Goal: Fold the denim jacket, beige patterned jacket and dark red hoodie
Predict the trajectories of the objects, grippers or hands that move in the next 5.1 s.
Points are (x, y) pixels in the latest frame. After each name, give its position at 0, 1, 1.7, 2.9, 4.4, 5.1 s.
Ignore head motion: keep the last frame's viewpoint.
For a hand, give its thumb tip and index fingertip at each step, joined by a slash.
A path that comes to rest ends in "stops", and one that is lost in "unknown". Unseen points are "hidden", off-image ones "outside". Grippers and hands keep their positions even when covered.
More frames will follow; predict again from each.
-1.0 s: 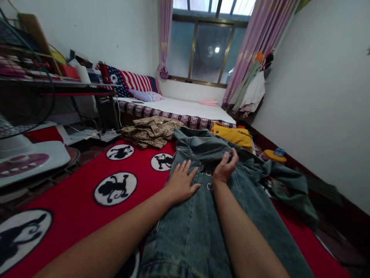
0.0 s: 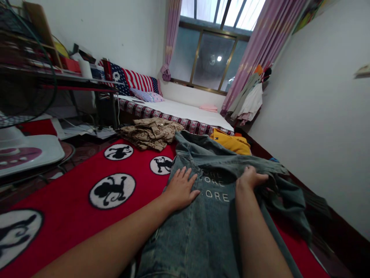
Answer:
blue denim jacket: (215, 199) (219, 188) (216, 191) (213, 216) (214, 202) (215, 205)
right hand: (249, 163)/(262, 160) (204, 138)/(206, 141) (180, 147)/(182, 142) outside (252, 168)/(244, 154) (263, 213)/(263, 214)

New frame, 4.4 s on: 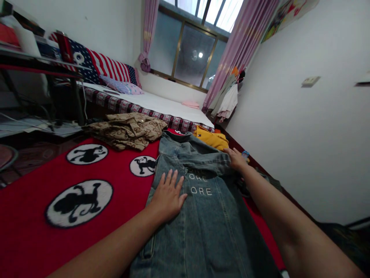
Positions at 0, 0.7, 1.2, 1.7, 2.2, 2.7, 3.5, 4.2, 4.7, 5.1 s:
blue denim jacket: (198, 197) (199, 201) (198, 202) (200, 202) (198, 201) (200, 200) (196, 204) (198, 204) stops
right hand: (231, 163)/(224, 150) (240, 203)/(240, 204) (240, 194)/(242, 184) (246, 186)/(248, 187) (248, 140)/(248, 137) (252, 155)/(249, 148) (193, 202)/(189, 186) (244, 234)/(234, 212) unknown

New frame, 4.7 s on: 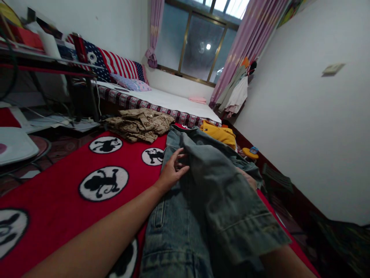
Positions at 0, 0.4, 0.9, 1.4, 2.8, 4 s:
left hand: (188, 166)/(183, 149) (183, 156)/(185, 156) (186, 169)/(187, 168) (175, 171)/(173, 172) (180, 147)/(184, 147) (159, 205)/(175, 186)

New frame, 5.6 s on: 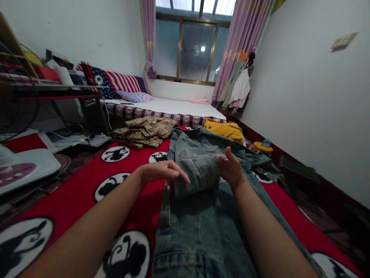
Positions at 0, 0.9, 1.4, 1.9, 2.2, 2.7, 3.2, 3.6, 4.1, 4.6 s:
left hand: (179, 171)/(187, 181) (179, 147)/(181, 153) (174, 172)/(176, 171) (175, 173)/(176, 174) (172, 155)/(172, 157) (172, 162)/(173, 157) (173, 156)/(172, 151) (181, 162)/(181, 156) (177, 154)/(176, 150) (187, 141)/(194, 137)
right hand: (225, 145)/(208, 158) (223, 141)/(205, 159) (202, 175)/(213, 178) (206, 180)/(212, 179) (209, 160)/(212, 164) (198, 153)/(197, 147) (201, 159)/(205, 149) (200, 167)/(202, 152) (175, 183)/(179, 176) (168, 188)/(175, 178)

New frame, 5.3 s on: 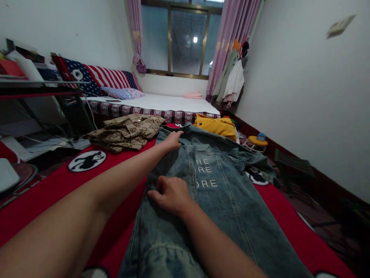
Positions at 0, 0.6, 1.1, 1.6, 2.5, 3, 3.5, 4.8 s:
blue denim jacket: (200, 193) (198, 194) (199, 194) (198, 195) (199, 193) hidden hidden (188, 199)
left hand: (178, 145)/(184, 135) (181, 174)/(182, 156) (164, 158)/(164, 151) (161, 159)/(163, 157) (185, 175)/(187, 164) (185, 176)/(188, 165) (183, 173)/(185, 163) (139, 138)/(140, 135)
right hand: (150, 193)/(157, 191) (197, 164)/(192, 163) (182, 169)/(184, 162) (149, 243)/(147, 249) (229, 154)/(228, 151) unknown

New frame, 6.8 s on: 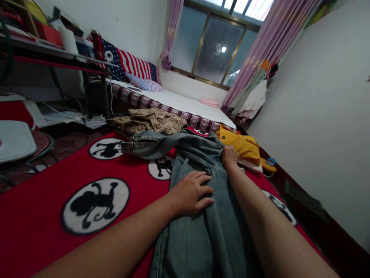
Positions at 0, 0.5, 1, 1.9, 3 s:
blue denim jacket: (207, 195) (205, 207) (207, 219) (195, 198) (204, 211)
left hand: (213, 203)/(213, 194) (210, 201)/(212, 196) (203, 193)/(210, 190) (155, 159)/(154, 145) (200, 190)/(197, 187)
right hand: (226, 149)/(225, 149) (224, 177)/(223, 168) (201, 207)/(200, 185) (205, 176)/(206, 167) (230, 171)/(216, 172)

